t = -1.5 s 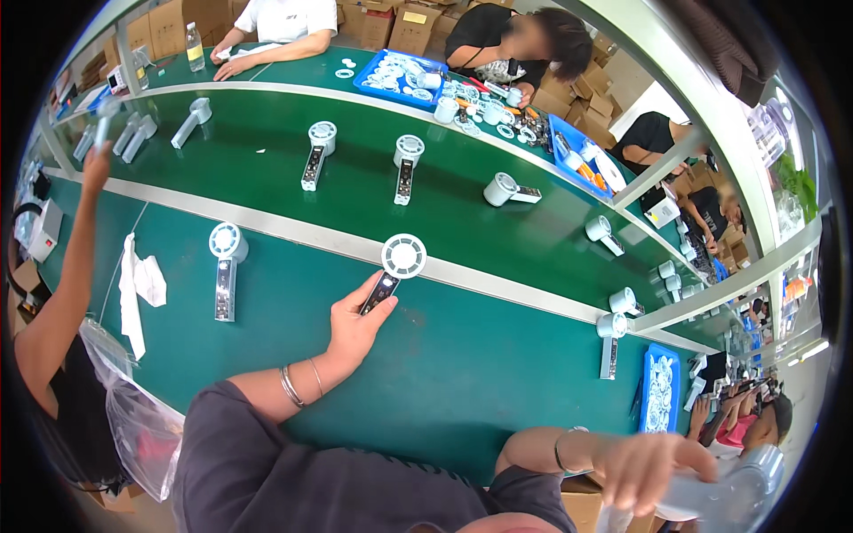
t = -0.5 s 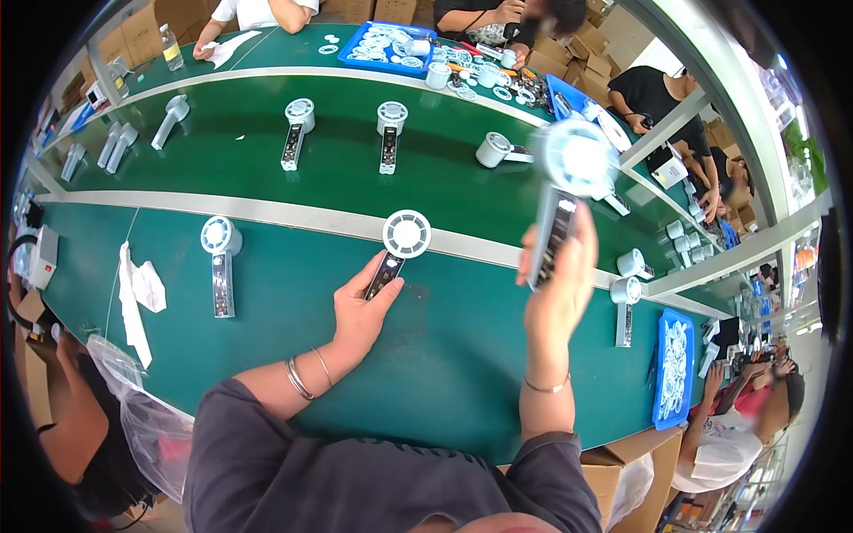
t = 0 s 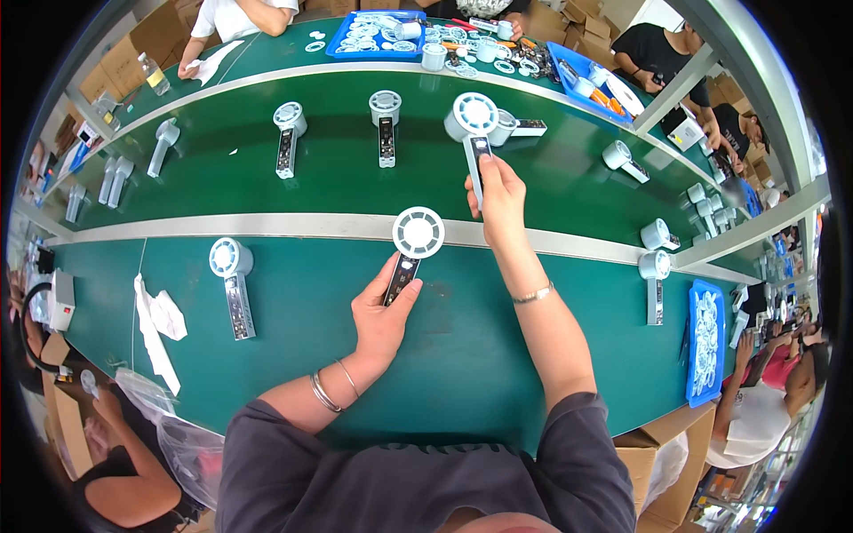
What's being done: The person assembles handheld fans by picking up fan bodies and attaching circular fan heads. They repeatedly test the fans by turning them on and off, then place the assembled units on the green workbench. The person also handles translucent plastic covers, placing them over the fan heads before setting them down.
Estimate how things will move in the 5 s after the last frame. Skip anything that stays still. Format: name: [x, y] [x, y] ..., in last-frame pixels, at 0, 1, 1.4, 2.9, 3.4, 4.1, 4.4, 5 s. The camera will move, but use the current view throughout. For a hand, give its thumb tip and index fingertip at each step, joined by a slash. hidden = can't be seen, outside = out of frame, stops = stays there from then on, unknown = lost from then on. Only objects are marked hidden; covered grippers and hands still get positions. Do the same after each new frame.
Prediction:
light blue handheld fan: [475, 140] [418, 117] stops
light blue handheld fan: [412, 249] [411, 252] [413, 252] [510, 363] [740, 423] [512, 349] [700, 496] [764, 380]
light blue handheld fan: [513, 128] [513, 128] [515, 131] [607, 289] stops
left hand: [417, 285]/[400, 254] [419, 285]/[402, 255] [420, 286]/[403, 257] [433, 271]/[442, 274] [445, 271]/[452, 272] [453, 272]/[458, 272] [450, 270]/[458, 272] [456, 276]/[461, 276]
right hand: [486, 156]/[471, 159] [505, 108]/[508, 98] [526, 134]/[525, 119] [518, 399]/[525, 380] [653, 424]/[675, 388] [525, 376]/[525, 373] [678, 467]/[713, 427] [736, 402]/[731, 341]

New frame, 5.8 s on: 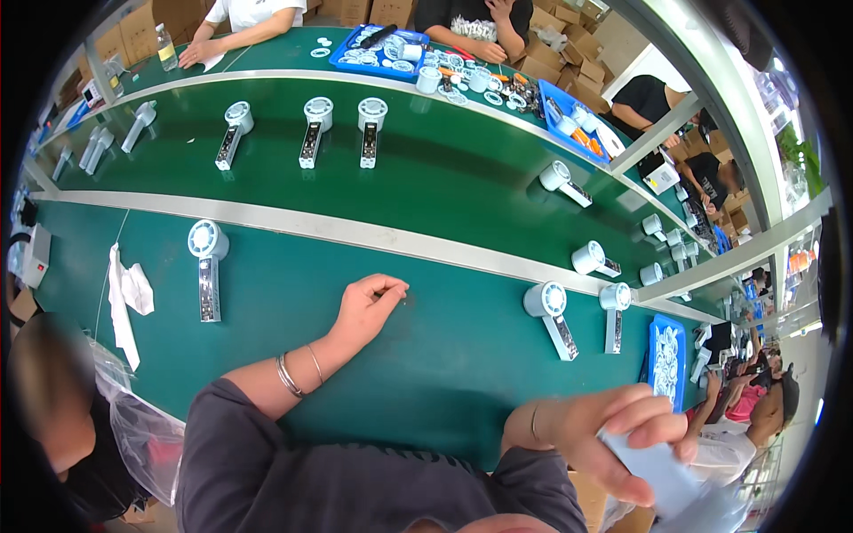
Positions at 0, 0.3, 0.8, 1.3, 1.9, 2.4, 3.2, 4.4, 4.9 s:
light blue handheld fan: [680, 490] [705, 470] [725, 311] [704, 421] [464, 305] [679, 514] [721, 390] [571, 161] [439, 140]
right hand: [633, 476]/[669, 424] [663, 448]/[682, 365] [666, 385]/[663, 311] [661, 373]/[656, 298] [402, 311]/[431, 246] [658, 521]/[707, 478] [670, 461]/[682, 360] [553, 215]/[515, 205] [424, 169]/[411, 194]

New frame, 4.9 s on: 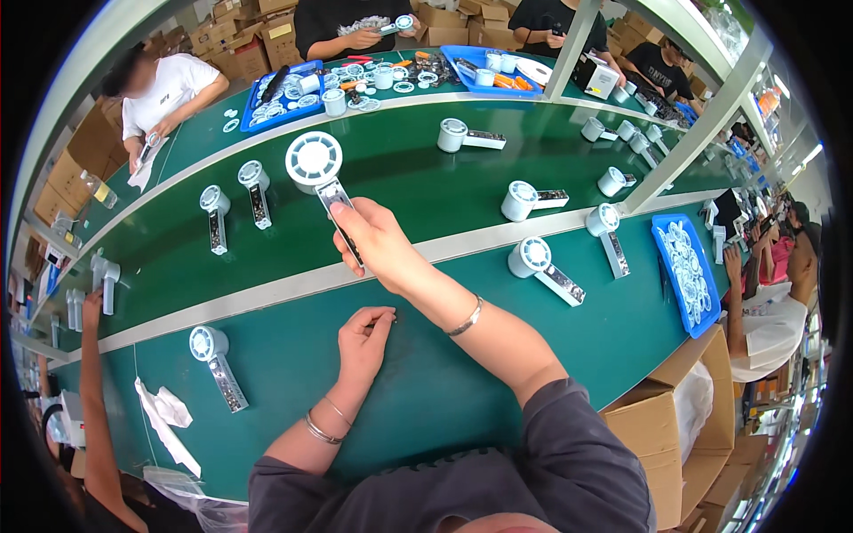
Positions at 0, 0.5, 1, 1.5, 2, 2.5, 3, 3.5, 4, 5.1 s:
light blue handheld fan: [323, 183] [315, 156] [316, 182] stops
light blue handheld fan: [465, 136] [465, 136] [465, 136] [458, 129] [611, 233] [609, 276] stops
light blue handheld fan: [215, 360] [215, 360] [215, 360] [215, 360] [215, 360] [215, 360] [222, 340] [226, 340] [329, 314] [359, 304]
left hand: [388, 316]/[393, 312] [390, 317]/[394, 314] [393, 319]/[397, 316] [389, 317]/[394, 315] [380, 303]/[387, 301] [352, 315]/[356, 311] [242, 369]/[225, 363] [236, 346]/[232, 350] [340, 327]/[333, 322] [367, 320]/[362, 314]
right hand: [335, 204]/[338, 229] [312, 184]/[330, 190] [428, 118]/[435, 113] [462, 133]/[459, 122] [581, 243]/[600, 237] [601, 289]/[615, 287] [542, 288]/[553, 257] [542, 278]/[553, 265] [530, 264]/[539, 246] [522, 116]/[519, 96]

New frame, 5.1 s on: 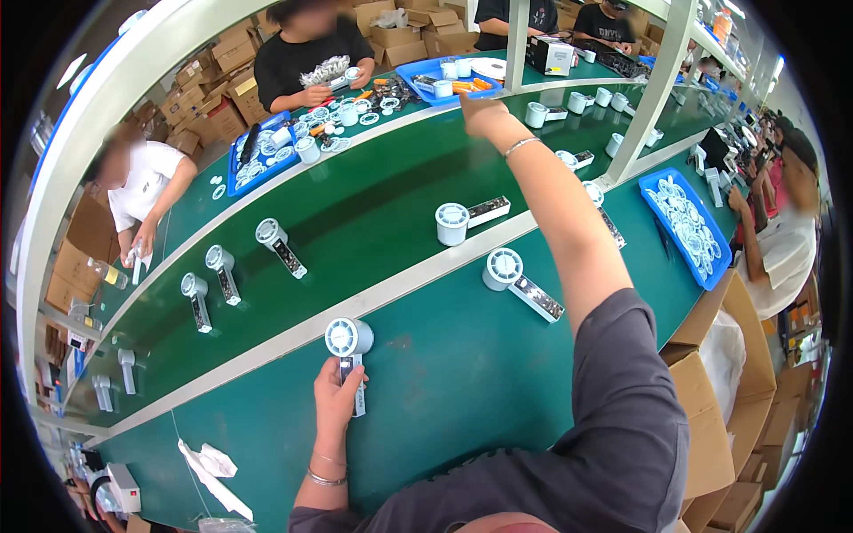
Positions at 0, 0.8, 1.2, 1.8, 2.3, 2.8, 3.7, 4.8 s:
light blue handheld fan: [517, 280] [501, 280] [453, 302] [482, 339] [479, 353] [491, 352] [755, 446] [698, 353]
light blue handheld fan: [349, 354] [358, 352] [348, 349] [329, 400] [346, 411] [349, 405] outside [257, 470]
left hand: [360, 368]/[356, 363] [368, 369]/[362, 359] [364, 362]/[356, 352] [342, 427]/[324, 405] [343, 438]/[331, 416] [356, 432]/[338, 408] [285, 526]/[230, 505] [323, 480]/[276, 465]
right hand: [473, 124]/[465, 105] [519, 308]/[520, 289] [470, 334]/[466, 305] [510, 369]/[494, 330] [507, 376]/[497, 345] [519, 382]/[507, 345] [684, 397]/[705, 344] [661, 418]/[683, 345]

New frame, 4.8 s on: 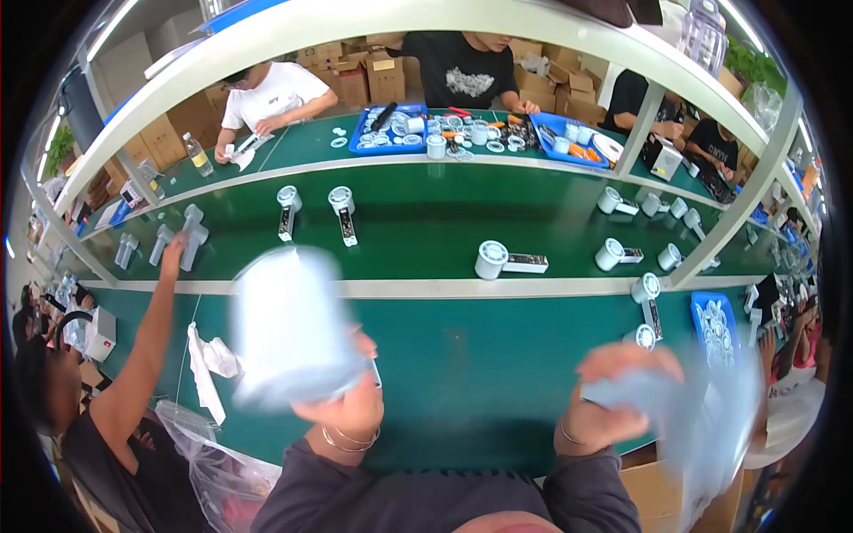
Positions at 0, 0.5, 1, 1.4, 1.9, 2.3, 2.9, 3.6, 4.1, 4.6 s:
light blue handheld fan: [693, 406] [534, 356] [687, 477] [696, 468] [701, 491] [696, 420] [692, 414] [693, 404] [525, 374] [579, 327]
light blue handheld fan: [293, 333] [404, 346] [248, 387] [287, 454] [240, 468] [262, 387] [274, 370] [290, 375] [407, 371] [427, 341]
left hand: [337, 379]/[301, 349] [402, 378]/[392, 348] [323, 357]/[298, 332] [339, 370]/[314, 342] [303, 473]/[256, 425] [329, 409]/[287, 343] [331, 399]/[282, 334] [362, 396]/[316, 334] [398, 393]/[395, 370] [401, 392]/[386, 357]
right hand: [645, 456]/[682, 398] [535, 389]/[542, 369] [648, 445]/[698, 389] [644, 444]/[692, 380] [672, 499]/[721, 444] [630, 436]/[674, 346] [634, 439]/[686, 356] [636, 416]/[657, 338] [535, 403]/[537, 377] [592, 387]/[606, 350]

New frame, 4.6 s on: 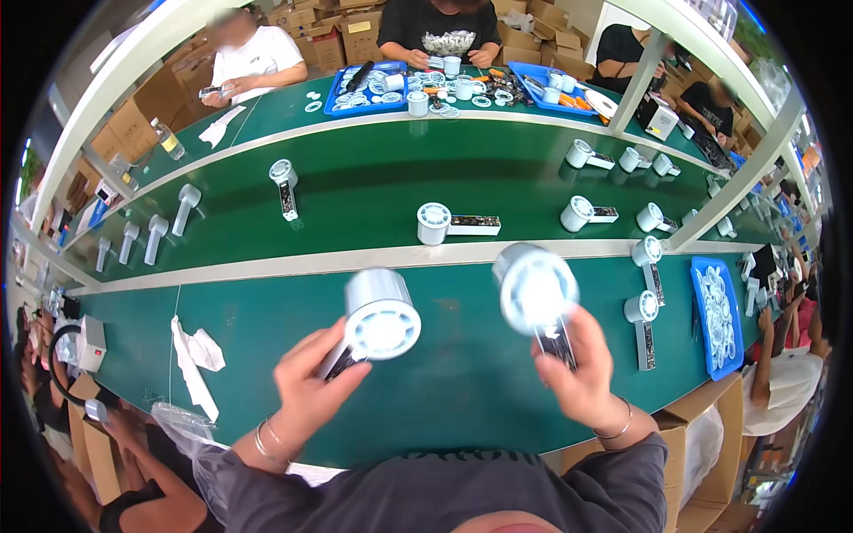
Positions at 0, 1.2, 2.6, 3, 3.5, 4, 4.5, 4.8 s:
light blue handheld fan: [542, 304] [708, 433] [533, 363] [639, 325] [761, 425] [688, 239] [719, 281] [708, 420]
light blue handheld fan: [372, 324] [215, 412] [354, 379] [297, 345] [131, 393] [206, 343] [194, 355] [257, 473]
left hand: [348, 381]/[329, 345] [304, 352]/[272, 327] [352, 414]/[346, 378] [322, 376]/[300, 358] [200, 404]/[168, 369] [278, 363]/[212, 340] [268, 359]/[198, 366] [299, 419]/[258, 405]
right hand: [558, 374]/[575, 330] [652, 355]/[670, 318] [538, 400]/[533, 393] [696, 450]/[728, 418] [727, 422]/[748, 373] [668, 305]/[662, 254] [687, 369]/[708, 299] [680, 396]/[701, 311]

